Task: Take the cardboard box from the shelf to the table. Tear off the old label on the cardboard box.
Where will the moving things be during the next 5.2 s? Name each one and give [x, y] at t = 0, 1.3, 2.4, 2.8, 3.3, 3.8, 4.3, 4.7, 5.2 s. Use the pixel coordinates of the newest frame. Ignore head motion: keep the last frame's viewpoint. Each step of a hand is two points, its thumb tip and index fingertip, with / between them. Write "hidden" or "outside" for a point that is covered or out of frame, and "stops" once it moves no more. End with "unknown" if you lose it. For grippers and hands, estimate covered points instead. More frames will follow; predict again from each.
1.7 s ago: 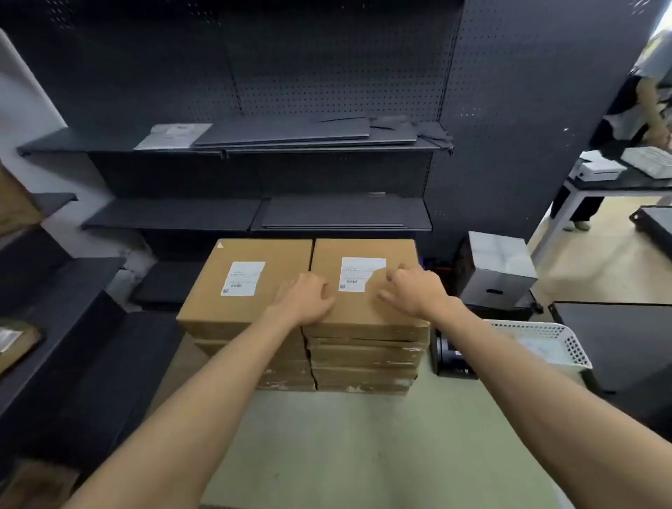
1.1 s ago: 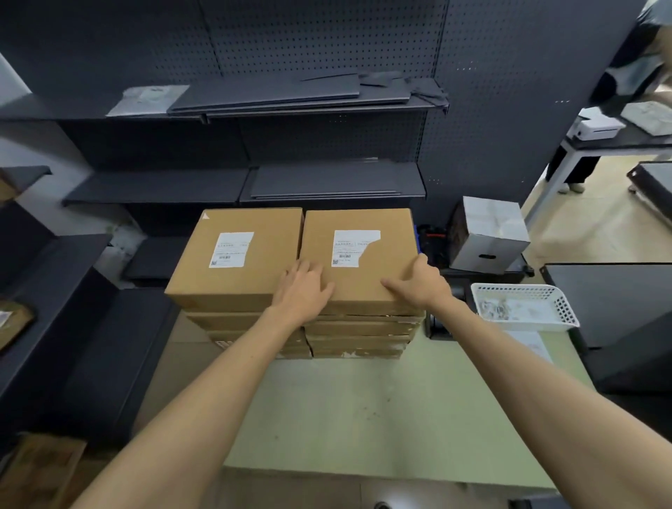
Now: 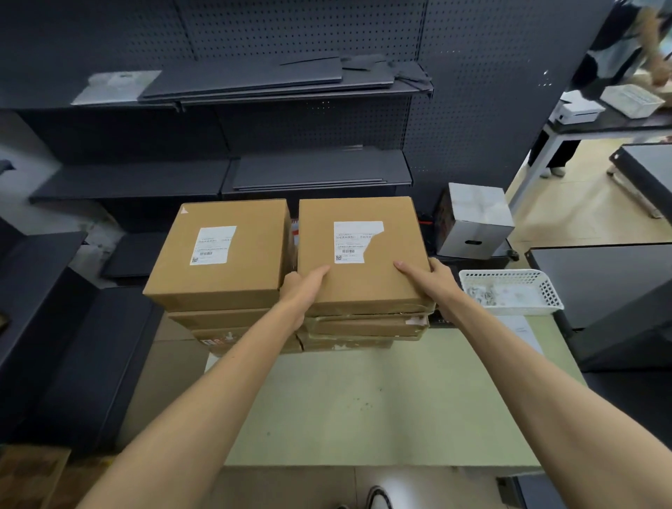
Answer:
brown cardboard box: [363, 257] [440, 321] [457, 392] [429, 391] [426, 398] stops
left hand: [326, 264]/[314, 275] [400, 339]/[377, 320] [435, 422]/[395, 383] [405, 417]/[374, 387] [405, 423]/[376, 392] [405, 419]/[385, 376] stops
right hand: [397, 261]/[413, 261] [494, 350]/[501, 344] [504, 419]/[514, 387] [472, 410]/[483, 383] [464, 419]/[477, 397] [407, 410]/[417, 402] [408, 413]/[415, 410] stops

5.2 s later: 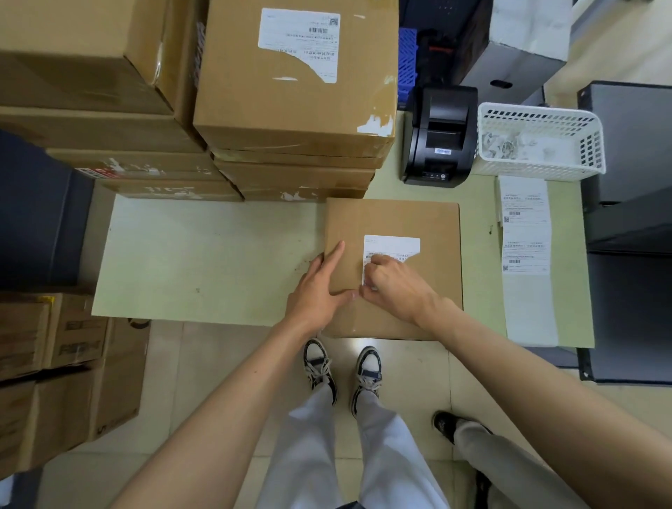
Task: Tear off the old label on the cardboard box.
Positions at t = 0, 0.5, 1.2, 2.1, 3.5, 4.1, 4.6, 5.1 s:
right hand: [363, 284]/[376, 283] [366, 284]/[377, 288] [366, 283]/[376, 285] [366, 283]/[375, 282] [364, 289]/[378, 285] [377, 274]/[386, 280] [364, 282]/[371, 283] [366, 284]/[373, 287]

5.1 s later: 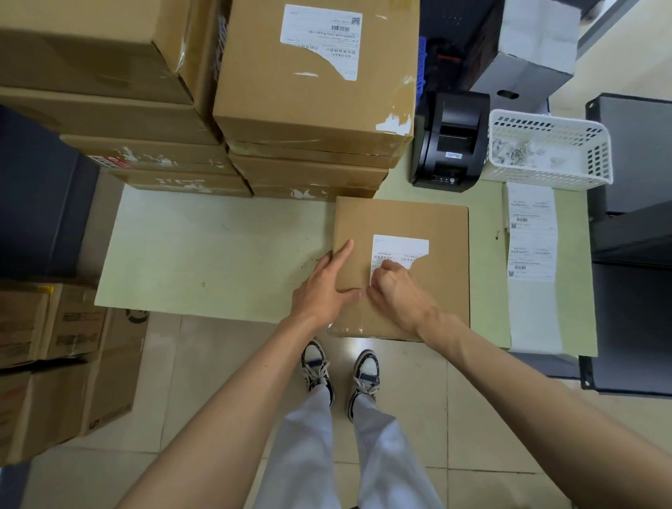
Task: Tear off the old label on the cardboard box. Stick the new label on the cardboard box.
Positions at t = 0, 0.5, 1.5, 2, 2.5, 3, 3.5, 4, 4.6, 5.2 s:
torn white shipping label: [396, 254] [397, 253] [396, 253] [390, 255] [389, 251] [404, 245] [440, 229] [484, 205] [464, 220] [521, 212]
left hand: [365, 290]/[350, 236] [365, 290]/[350, 237] [366, 290]/[352, 236] [367, 289]/[352, 236] [369, 288]/[353, 235] [369, 288]/[353, 235] [370, 288]/[353, 234] [401, 244]/[387, 213] [477, 221]/[487, 206] [529, 219]/[540, 192]
right hand: [374, 284]/[381, 287] [378, 286]/[385, 290] [384, 283]/[394, 285] [401, 262]/[408, 267] [392, 260]/[406, 258] [420, 237]/[430, 242] [467, 222]/[476, 229] [490, 207]/[503, 225] [481, 214]/[485, 230] [533, 209]/[524, 215]

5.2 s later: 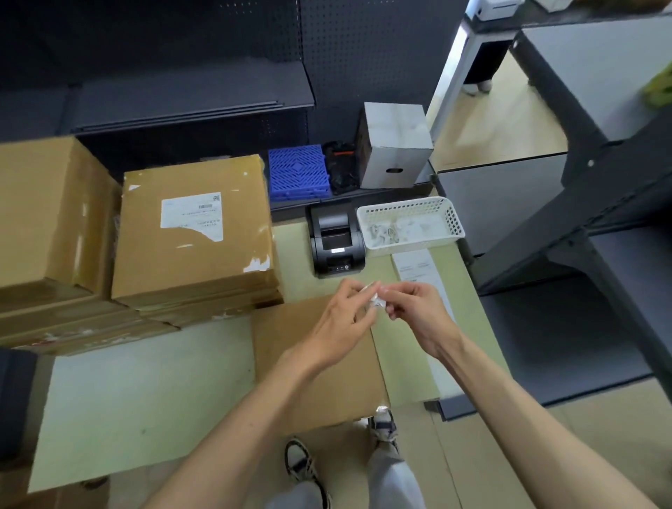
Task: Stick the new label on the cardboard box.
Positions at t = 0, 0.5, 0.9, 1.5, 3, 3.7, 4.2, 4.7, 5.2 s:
torn white shipping label: [374, 297] [408, 266] [407, 242] [408, 225] [426, 230] stops
whole white shipping label: [437, 304] [437, 304] [437, 304] [437, 304] [437, 304] [435, 304] [434, 302] [415, 297] [403, 289]
left hand: [375, 305]/[379, 280] [427, 266]/[416, 266] [416, 238]/[406, 250] [409, 218]/[400, 207] [453, 320]/[446, 316] [454, 314]/[451, 317] [442, 306]/[440, 312] [400, 279]/[401, 284] [385, 274]/[387, 279]
right hand: [378, 294]/[377, 298] [425, 258]/[422, 259] [418, 237]/[418, 237] [423, 224]/[419, 219] [455, 326]/[453, 325] [456, 321]/[452, 318] [457, 319]/[456, 321] [459, 320]/[456, 322] [464, 330]/[460, 332]

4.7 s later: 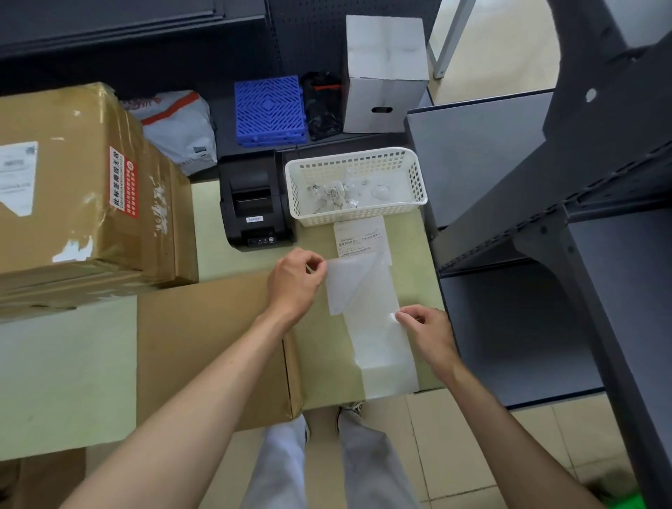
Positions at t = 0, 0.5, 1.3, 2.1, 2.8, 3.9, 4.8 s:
whole white shipping label: [349, 281] [334, 271] [304, 254] [259, 283] [181, 331] [208, 351] [199, 357]
left hand: [323, 262]/[325, 268] [304, 255]/[305, 261] [302, 263]/[300, 270] [239, 294]/[242, 289] [148, 334]/[152, 332] [176, 349]/[175, 360] [173, 368]/[192, 331]
right hand: [399, 314]/[394, 316] [407, 324]/[400, 328] [371, 292]/[374, 300] [289, 279]/[289, 285] [209, 337]/[212, 340] [241, 344]/[240, 352] [209, 359]/[214, 331]

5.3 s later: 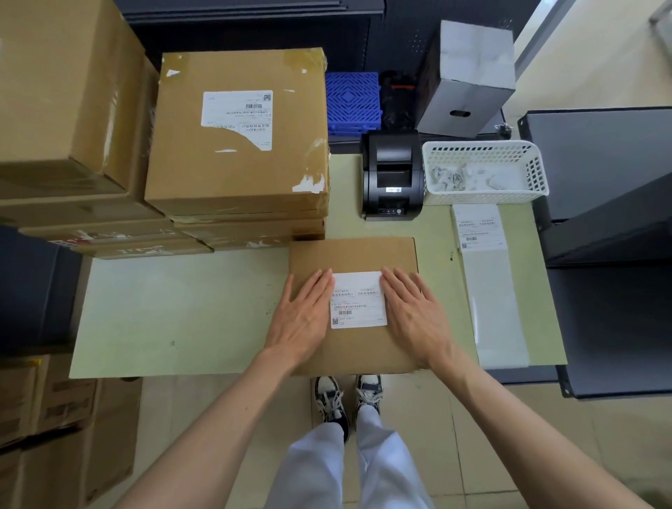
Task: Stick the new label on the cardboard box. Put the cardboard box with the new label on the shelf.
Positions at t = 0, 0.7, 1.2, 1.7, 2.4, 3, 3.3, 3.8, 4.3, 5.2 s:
brown cardboard box: [356, 305] [356, 305] [356, 305] [356, 305] [356, 305] [356, 306] [357, 305] [333, 310] [116, 375] hidden
left hand: [322, 302]/[329, 272] [338, 360]/[349, 325] [323, 354]/[329, 326] [326, 302]/[330, 270] [329, 343]/[332, 313] [309, 306]/[278, 282] [311, 301]/[295, 287] [278, 308]/[259, 296] [8, 459]/outside unknown
right hand: [389, 302]/[386, 277] [380, 357]/[364, 321] [407, 355]/[389, 321] [382, 301]/[382, 275] [387, 338]/[385, 308] [402, 304]/[426, 284] [400, 301]/[403, 298] [381, 302]/[383, 298] [154, 322]/[172, 304] unknown

